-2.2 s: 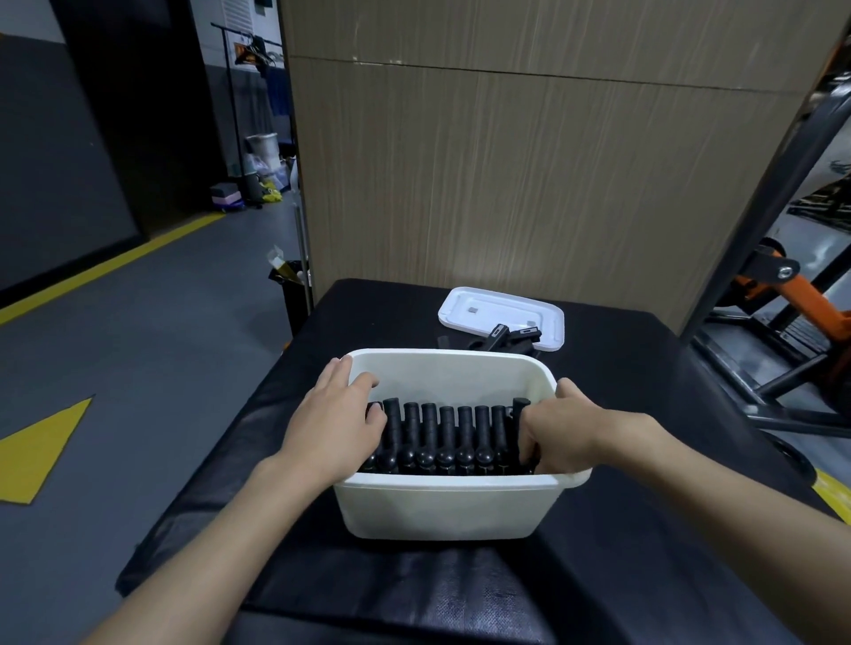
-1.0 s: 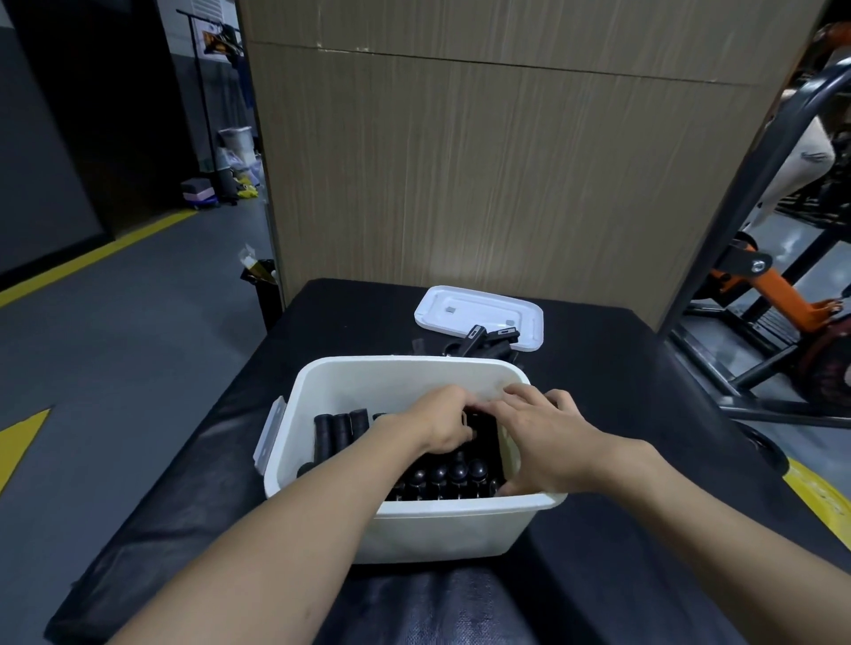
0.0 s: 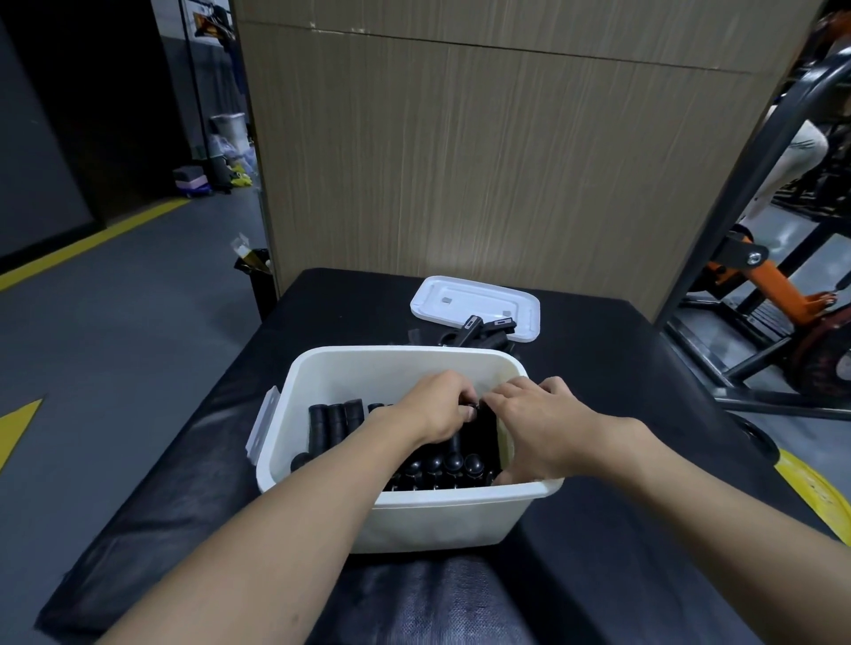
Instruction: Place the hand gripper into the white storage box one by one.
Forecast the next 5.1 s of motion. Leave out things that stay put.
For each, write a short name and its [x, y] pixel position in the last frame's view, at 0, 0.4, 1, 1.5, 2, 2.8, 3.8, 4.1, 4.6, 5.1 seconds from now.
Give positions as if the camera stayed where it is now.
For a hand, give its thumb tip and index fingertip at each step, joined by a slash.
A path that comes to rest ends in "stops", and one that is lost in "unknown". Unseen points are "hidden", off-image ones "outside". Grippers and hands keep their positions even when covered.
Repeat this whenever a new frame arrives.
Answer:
black hand gripper: [484, 436] [477, 435] [491, 429] [466, 381] [402, 382] [392, 418] [386, 403] [386, 403] [374, 379] [371, 402]
left hand: [471, 408]/[473, 404] [449, 411]/[470, 399] [329, 392]/[356, 370] [329, 380]/[349, 352] [346, 391]/[346, 351] [318, 394]/[347, 376] [304, 406]/[338, 365] [307, 408]/[340, 364] [325, 357]/[330, 347] [347, 401]/[343, 398]
right hand: [483, 481]/[480, 406] [479, 481]/[480, 402] [495, 471]/[506, 461] [493, 387]/[477, 380] [436, 345]/[415, 342] [406, 379]/[407, 377] [397, 368]/[401, 376] [389, 378]/[403, 377] [388, 381]/[386, 366] [423, 417]/[395, 410]

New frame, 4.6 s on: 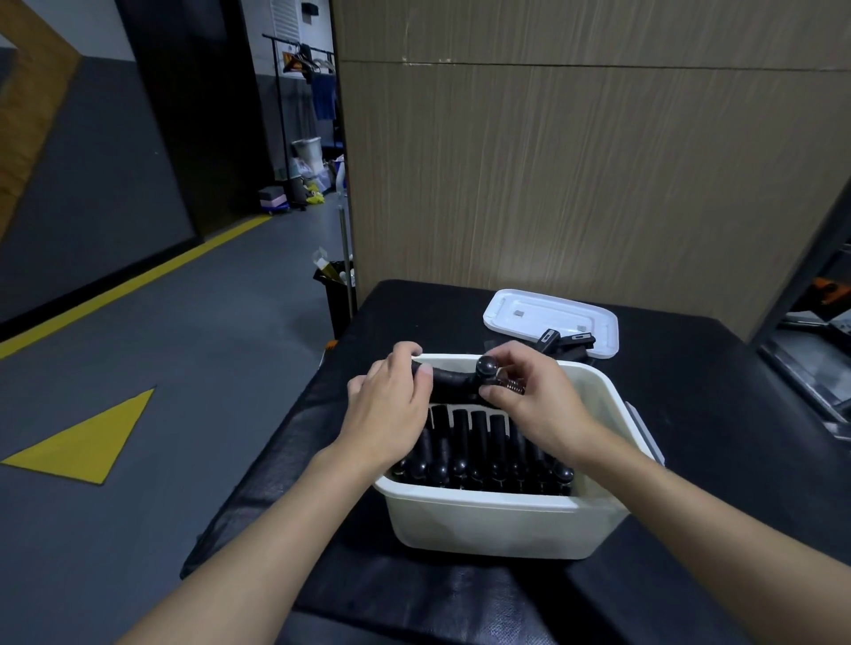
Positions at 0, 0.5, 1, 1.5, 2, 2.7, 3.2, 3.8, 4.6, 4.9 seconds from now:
black hand gripper: [468, 384] [463, 406] [467, 418] [466, 387] [467, 343] [464, 407] [465, 413] [463, 411] [453, 408] [450, 408]
left hand: [425, 361]/[426, 353] [440, 404]/[436, 400] [438, 427]/[436, 388] [472, 401]/[469, 365] [450, 349]/[452, 347] [416, 396]/[423, 383] [401, 409]/[425, 387] [393, 413]/[416, 360] [411, 399]/[407, 405] [411, 398]/[410, 388]
right hand: [481, 387]/[481, 373] [512, 424]/[486, 415] [504, 427]/[480, 404] [496, 391]/[495, 397] [489, 341]/[477, 292] [507, 392]/[509, 397] [493, 398]/[493, 391] [485, 434]/[480, 413] [469, 433]/[470, 414] [468, 428]/[469, 411]

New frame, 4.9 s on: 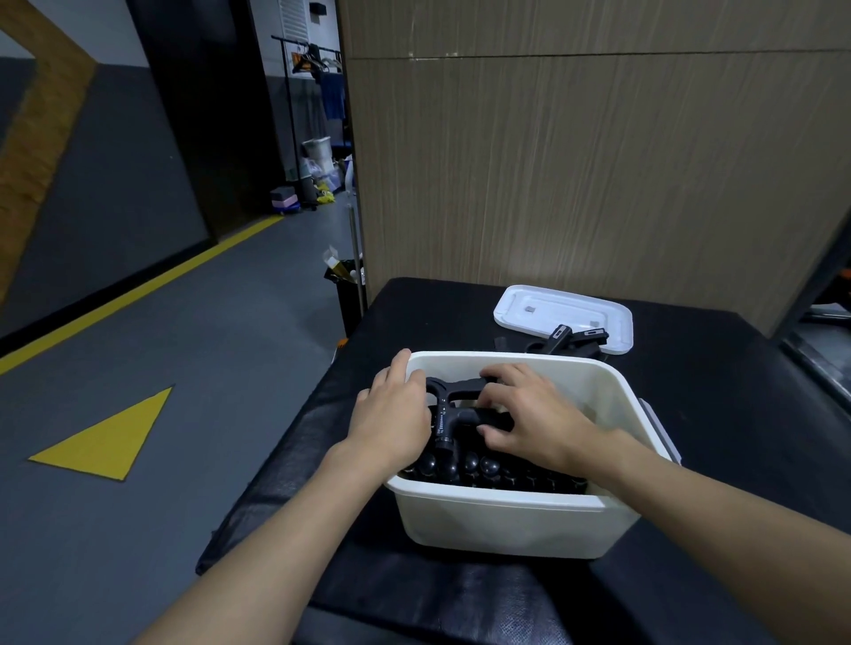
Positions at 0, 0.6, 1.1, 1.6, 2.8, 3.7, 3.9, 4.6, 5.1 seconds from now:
white storage box: [519, 457] [519, 457] [519, 457] [519, 457] [519, 457] [519, 457] [519, 457] [516, 456] [467, 442]
black hand gripper: [460, 406] [471, 409] [473, 409] [481, 412] [480, 413] hidden hidden hidden hidden
black hand gripper: [556, 340] [556, 340] [556, 340] [555, 344] [574, 282] [479, 398] [476, 403] [432, 418] [432, 418]
left hand: [421, 396]/[419, 387] [433, 400]/[428, 387] [429, 408]/[433, 378] [434, 404]/[430, 367] [419, 382]/[435, 337] [434, 384]/[433, 384] [436, 390]/[437, 385] [399, 393]/[426, 350] [366, 409]/[360, 403]
right hand: [478, 426]/[479, 409] [493, 434]/[495, 416] [502, 378]/[503, 371] [579, 357]/[584, 341] [608, 298]/[618, 287] [504, 430]/[527, 425] [499, 434]/[525, 431] [544, 512]/[546, 517] [547, 448]/[565, 414]

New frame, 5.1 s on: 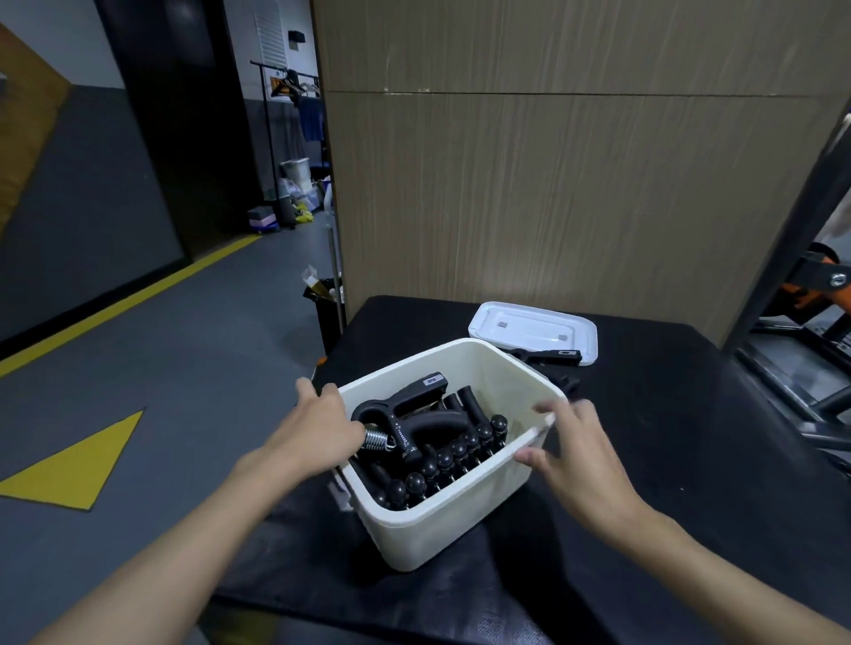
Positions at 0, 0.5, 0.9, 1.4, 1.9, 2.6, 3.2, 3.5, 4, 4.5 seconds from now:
white storage box: [441, 450] [435, 446] [421, 440] [432, 434] [438, 435] [449, 440] stops
black hand gripper: [564, 386] [564, 386] [564, 386] [540, 385] [555, 406] [566, 444] [571, 343] [502, 353] [489, 441] [495, 445]
left hand: [346, 421]/[341, 415] [331, 393]/[338, 404] [339, 399]/[344, 414] [347, 399]/[372, 372] [352, 400]/[365, 364] [364, 400]/[368, 375] [384, 399]/[379, 376] [386, 399]/[384, 380] [384, 403]/[386, 391] [386, 405]/[387, 390]
right hand: [515, 451]/[530, 419] [494, 442]/[499, 446] [505, 405]/[484, 410] [529, 406]/[531, 382] [530, 435]/[540, 408] [591, 454]/[593, 434] [612, 315]/[606, 306] [518, 288]/[510, 280] [494, 378]/[488, 382] [491, 394]/[481, 385]

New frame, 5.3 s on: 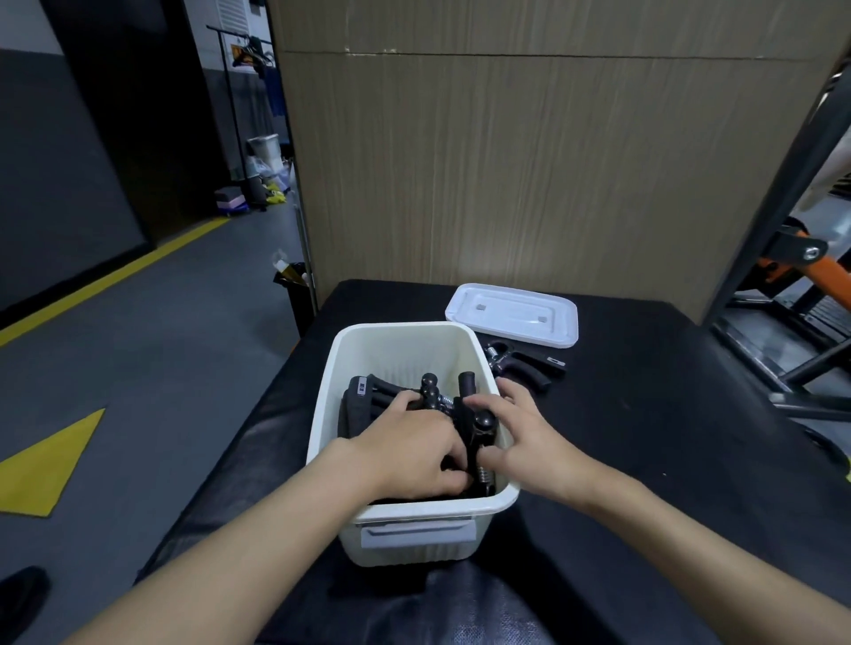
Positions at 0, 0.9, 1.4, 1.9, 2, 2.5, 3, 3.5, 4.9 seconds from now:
black hand gripper: [477, 428] [477, 432] [480, 430] [481, 432] [482, 433] [482, 456] [482, 456] [482, 456] [485, 436]
black hand gripper: hidden hidden hidden [526, 363] [550, 344] [461, 337] [438, 363] [480, 371] [464, 424]
left hand: [470, 474]/[459, 473] [441, 425]/[468, 421] [438, 435]/[487, 401] [446, 431]/[486, 404] [446, 430]/[489, 409] [451, 336]/[475, 344] [423, 358]/[434, 361] [427, 443]/[464, 446] [458, 431]/[461, 407]
right hand: [479, 460]/[455, 404] [486, 400]/[482, 388] [476, 414]/[473, 403] [527, 394]/[541, 393] [550, 376]/[563, 379] [464, 389]/[486, 391] [488, 371]/[495, 321] [502, 359]/[494, 348] [465, 451]/[458, 403]

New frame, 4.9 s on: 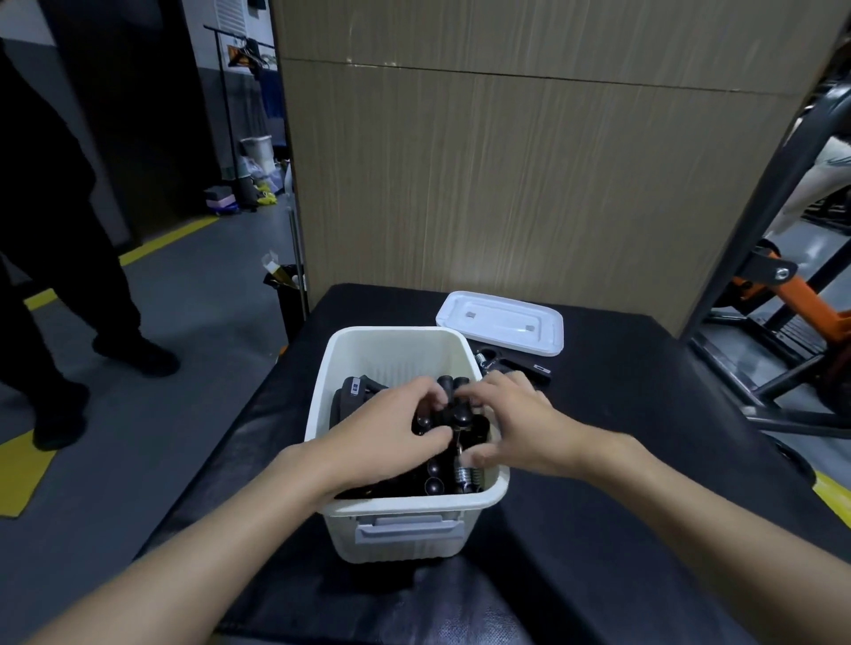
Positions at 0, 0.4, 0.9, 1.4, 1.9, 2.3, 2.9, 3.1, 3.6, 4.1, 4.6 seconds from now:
black hand gripper: [359, 399] [359, 399] [359, 399] [366, 386] [360, 394] [375, 462] [375, 448] [375, 448] [375, 448] [386, 438] [354, 410]
left hand: [449, 430]/[452, 408] [476, 467]/[458, 426] [474, 463]/[461, 421] [420, 449]/[439, 412] [423, 465]/[438, 428] [418, 426]/[436, 408] [426, 392]/[420, 399] [434, 408]/[417, 403] [434, 438]/[424, 401] [439, 458]/[434, 420] [468, 444]/[460, 429]
right hand: [455, 450]/[449, 404] [484, 439]/[472, 431] [491, 445]/[475, 423] [449, 425]/[454, 420] [451, 427]/[461, 426] [450, 430]/[446, 410] [442, 431]/[446, 411] [443, 434]/[448, 411] [441, 447]/[462, 429] [448, 443]/[445, 412] [474, 434]/[463, 440]

